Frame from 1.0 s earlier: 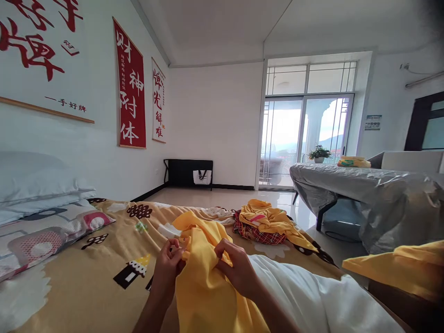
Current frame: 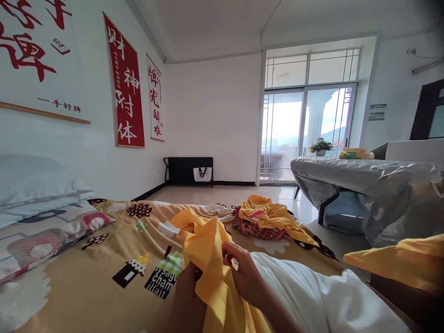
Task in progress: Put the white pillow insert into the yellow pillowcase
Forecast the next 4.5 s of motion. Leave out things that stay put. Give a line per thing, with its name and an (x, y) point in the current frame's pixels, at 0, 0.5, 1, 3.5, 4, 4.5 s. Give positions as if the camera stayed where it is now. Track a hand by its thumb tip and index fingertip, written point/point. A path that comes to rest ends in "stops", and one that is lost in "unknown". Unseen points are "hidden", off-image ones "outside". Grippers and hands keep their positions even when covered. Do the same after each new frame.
yellow pillowcase: (215, 273) (218, 274) (214, 277) (191, 305) (194, 310) (197, 305)
left hand: (220, 278)/(218, 269) (208, 264)/(206, 273) (197, 265)/(197, 267) unknown

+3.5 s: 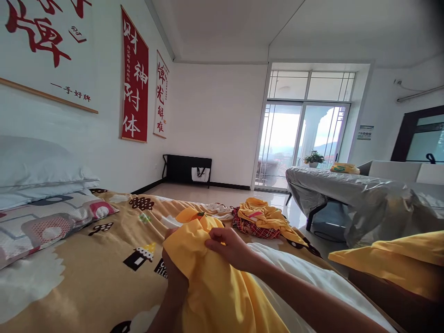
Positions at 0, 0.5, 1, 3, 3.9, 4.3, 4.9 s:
right hand: (205, 243)/(217, 249) (207, 240)/(206, 247) (200, 232)/(192, 227) (196, 227)/(198, 231) (192, 242)/(184, 247) (199, 251)/(199, 252) (204, 212)/(203, 217)

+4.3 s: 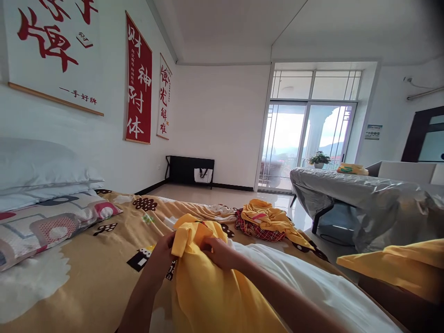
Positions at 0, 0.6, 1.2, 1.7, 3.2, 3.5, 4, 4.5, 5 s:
yellow pillowcase: (215, 280) (214, 272) (211, 269) (217, 272) (219, 280) (230, 282) (222, 288) (223, 291) (220, 285)
left hand: (185, 248)/(191, 238) (182, 251)/(188, 240) (168, 229)/(169, 231) (200, 244)/(198, 248) unknown
right hand: (203, 253)/(203, 255) (207, 213)/(206, 218) (213, 202)/(210, 207) (204, 209)/(203, 211) (267, 302)/(262, 295) (274, 262)/(275, 270) (196, 233)/(195, 239) (189, 232)/(199, 236) (192, 230)/(193, 233)

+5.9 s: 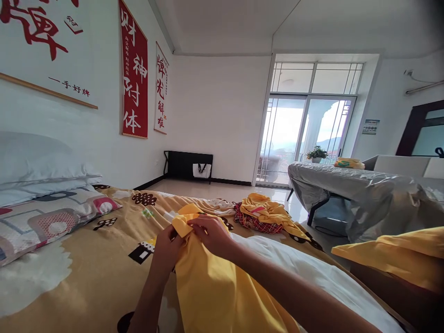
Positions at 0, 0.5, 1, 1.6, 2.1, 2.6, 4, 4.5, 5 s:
yellow pillowcase: (216, 279) (212, 273) (211, 269) (212, 266) (210, 261) (208, 264) (208, 274) (205, 279) (193, 306)
right hand: (195, 225)/(189, 226) (197, 232)/(202, 239) (191, 214)/(195, 219) (196, 224)/(192, 222) (200, 206)/(195, 206) (182, 206)/(192, 212) (182, 225)/(181, 228) (241, 280)/(237, 265) outside

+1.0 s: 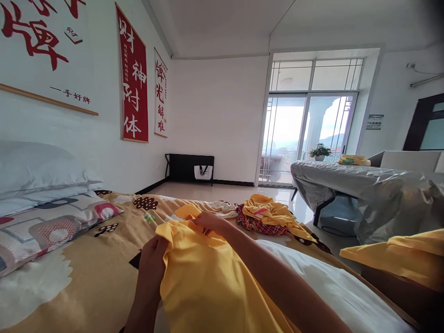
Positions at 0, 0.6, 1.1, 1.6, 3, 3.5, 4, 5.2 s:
yellow pillowcase: (212, 276) (212, 273) (210, 268) (208, 271) (208, 282) (206, 286) (194, 316) (210, 324)
right hand: (191, 218)/(195, 223) (195, 228)/(191, 226) (199, 209)/(194, 210) (180, 210)/(191, 216) (180, 231)/(179, 233) (244, 287)/(240, 270) outside (267, 294)/(270, 290)

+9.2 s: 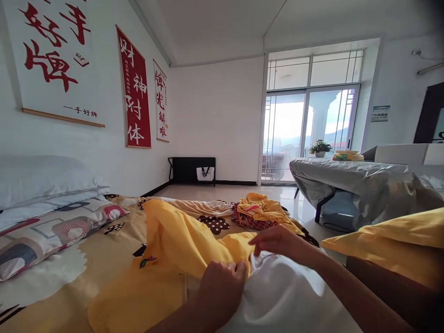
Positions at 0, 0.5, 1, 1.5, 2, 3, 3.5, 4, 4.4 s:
yellow pillowcase: (177, 257) (177, 258) (191, 256) (184, 264) (181, 267) (182, 265) (184, 263) (183, 263) (188, 260)
left hand: (235, 275)/(239, 277) (236, 295)/(237, 296) (159, 206)/(151, 198) (171, 223)/(169, 221) (163, 211)/(170, 208) (176, 218)/(171, 228) (176, 237)/(175, 242) (169, 238)/(166, 245) (190, 228)/(182, 236)
right hand: (254, 244)/(244, 245) (217, 232)/(224, 241) (237, 231)/(243, 243) (243, 232)/(253, 244) (190, 236)/(200, 240) (195, 259)/(200, 265) (185, 257)/(182, 260) (186, 263)/(192, 269) (176, 283)/(193, 283)

